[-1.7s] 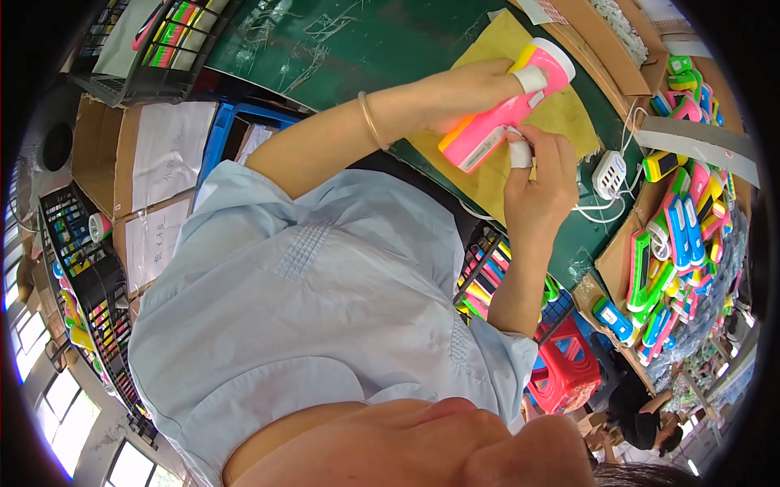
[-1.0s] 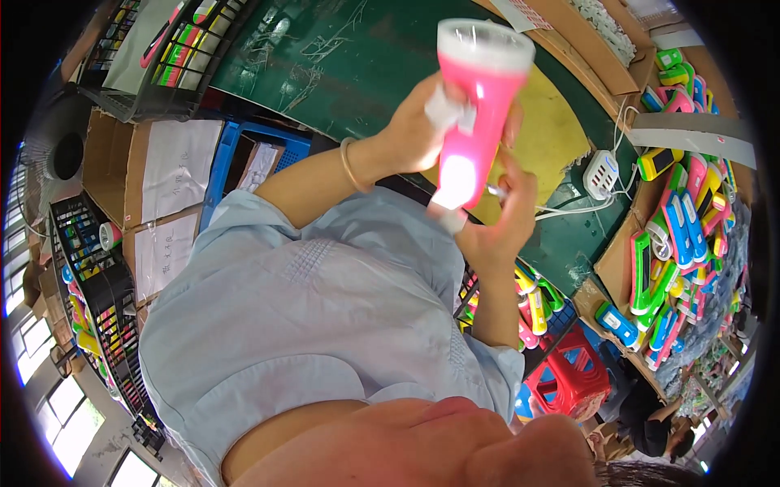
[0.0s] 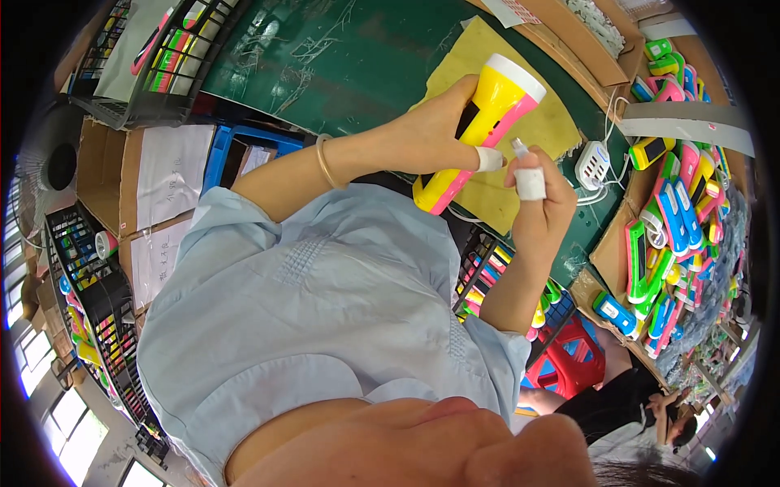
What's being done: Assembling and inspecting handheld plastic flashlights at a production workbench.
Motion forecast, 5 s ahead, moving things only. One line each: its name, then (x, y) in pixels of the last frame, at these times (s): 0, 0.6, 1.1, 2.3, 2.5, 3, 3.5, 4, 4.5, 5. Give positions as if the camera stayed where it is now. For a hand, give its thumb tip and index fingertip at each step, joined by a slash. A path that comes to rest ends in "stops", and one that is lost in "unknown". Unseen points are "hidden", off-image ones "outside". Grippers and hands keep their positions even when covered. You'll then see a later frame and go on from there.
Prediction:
pink and yellow flashlight: (480, 131) (493, 118) (484, 100) (536, 120) (568, 182) (492, 104) (498, 96) (481, 103) (483, 121) (482, 130)
white USB charging cable: (520, 151) (505, 140) (542, 153) (562, 175) (550, 168) (525, 154) (533, 162) (507, 158) (541, 205) (542, 206)
left hand: (496, 165)/(492, 108) (507, 151)/(490, 91) (479, 63)/(510, 56) (488, 141)/(501, 140) (463, 174)/(473, 144) (524, 73)/(525, 84) (523, 92)/(515, 68) (516, 91)/(511, 86) (512, 78)/(521, 103) (507, 95)/(514, 114)
right hand: (521, 161)/(512, 168) (505, 139)/(509, 138) (454, 154)/(497, 139) (525, 119)/(510, 102) (530, 173)/(539, 157) (500, 158)/(497, 142) (526, 165)/(540, 143) (503, 163)/(509, 147) (496, 163)/(504, 149) (497, 164)/(503, 148)

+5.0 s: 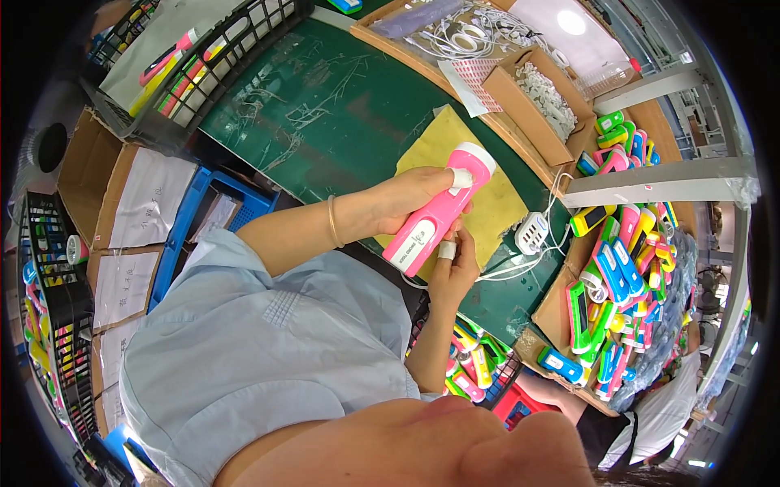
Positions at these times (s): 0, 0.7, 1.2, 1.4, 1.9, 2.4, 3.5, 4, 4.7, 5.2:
pink and yellow flashlight: (439, 209) (437, 206) (229, 214) (163, 223) (75, 242) hidden (62, 235) stops
blue and green flashlight: (345, 5) (345, 5) (345, 5) (345, 5) (345, 5) (345, 5) (449, 15) (417, 209) (444, 185) (455, 158)
white USB charging cable: (487, 275) (492, 270) (458, 227) (457, 225) (455, 228) (459, 230) (480, 230) (464, 258) (463, 241) (476, 246)
right hand: (449, 239)/(455, 225) (453, 234)/(458, 223) (460, 232)/(459, 218) (458, 230)/(457, 217) (457, 232)/(457, 218) (460, 234)/(460, 220) (463, 241)/(460, 224) (401, 229)/(424, 207) (460, 244)/(470, 228) (473, 250)/(478, 240)

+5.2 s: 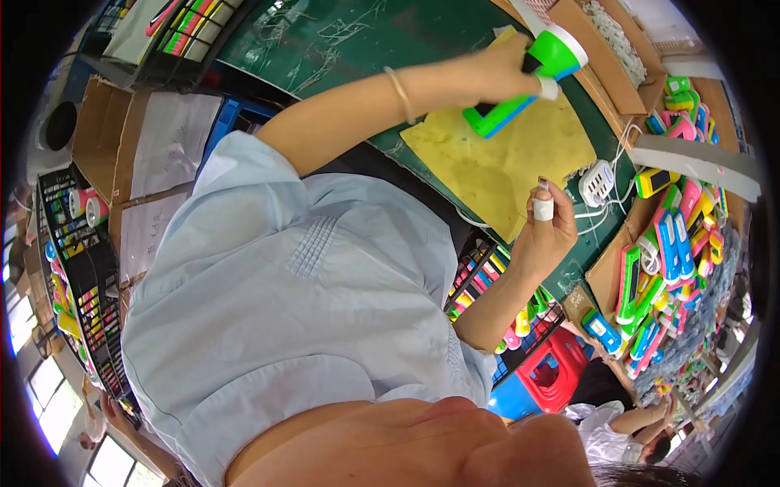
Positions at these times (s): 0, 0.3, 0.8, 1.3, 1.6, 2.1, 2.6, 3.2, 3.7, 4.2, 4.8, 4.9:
blue and green flashlight: (524, 85) (518, 117) (501, 109) (501, 105) (495, 113) (511, 128) (518, 123) (501, 111) (618, 175) (706, 302) (576, 123) (572, 122)
white USB charging cable: (542, 187) (524, 147) (472, 216) (502, 168) (520, 176) (535, 146) (527, 141) (535, 144) (541, 220) (620, 272) (598, 213) (596, 214)
left hand: (555, 93)/(539, 57) (550, 100)/(543, 107) (482, 27)/(541, 78) (509, 85)/(528, 82) (521, 122)/(514, 100) (516, 161)/(521, 99) (523, 150)/(516, 85) (501, 51)/(527, 64) (508, 35)/(529, 45) outside (600, 59)/(603, 109) (594, 59)/(599, 105)
right hand: (539, 192)/(544, 182) (530, 158)/(536, 146) (447, 227)/(448, 218) (473, 157)/(495, 147) (516, 182)/(501, 181) (534, 154)/(529, 166) (526, 158)/(530, 162) (477, 151)/(521, 141) (618, 199)/(589, 170) (701, 309)/(698, 290) (574, 137)/(541, 125) (569, 135)/(539, 126)

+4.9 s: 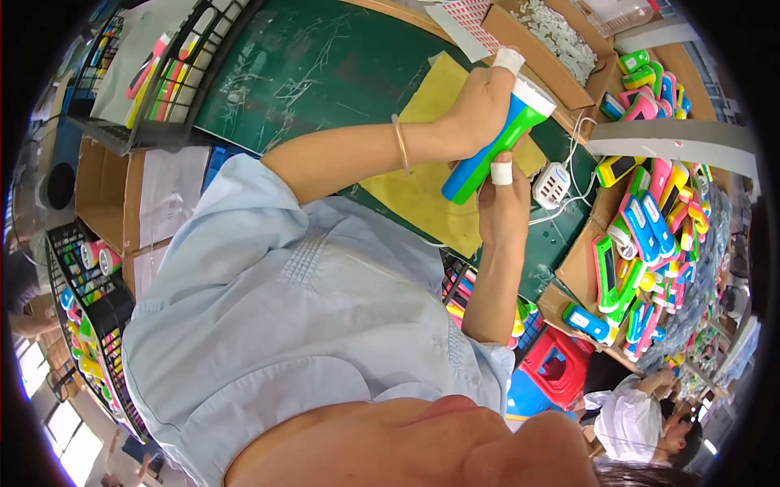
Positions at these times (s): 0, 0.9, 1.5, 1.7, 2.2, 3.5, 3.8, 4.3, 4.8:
pink and yellow flashlight: hidden hidden outside (462, 141) (432, 173) (463, 124) (449, 137) (434, 128) (426, 113)
white USB charging cable: (542, 218) (550, 191) (554, 178) (543, 213) (474, 184) (479, 157) (445, 201) (444, 200) (494, 214)
left hand: (512, 72)/(529, 114) outside outside (434, 104)/(461, 95) (451, 156)/(464, 144) (474, 89)/(491, 101) (467, 94)/(480, 108) (400, 70)/(475, 89) (444, 108)/(444, 80)
right hand: (502, 151)/(478, 146) (641, 219)/(641, 218) (536, 203)/(515, 202) (532, 154)/(456, 148) (431, 188)/(449, 160) (484, 163)/(489, 158) (453, 203)/(450, 187) (420, 194)/(438, 175) (441, 154)/(435, 147)

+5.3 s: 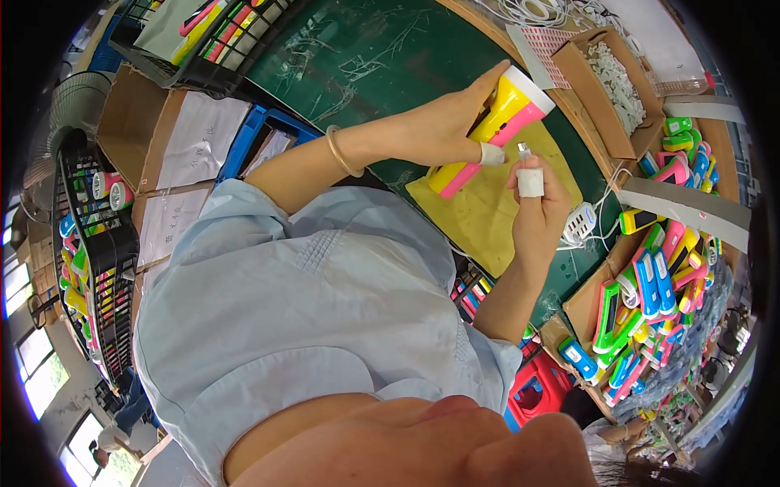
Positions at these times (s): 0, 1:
white USB charging cable: (524, 152) (569, 213)
right hand: (522, 161)/(511, 175) (556, 222)/(570, 202)

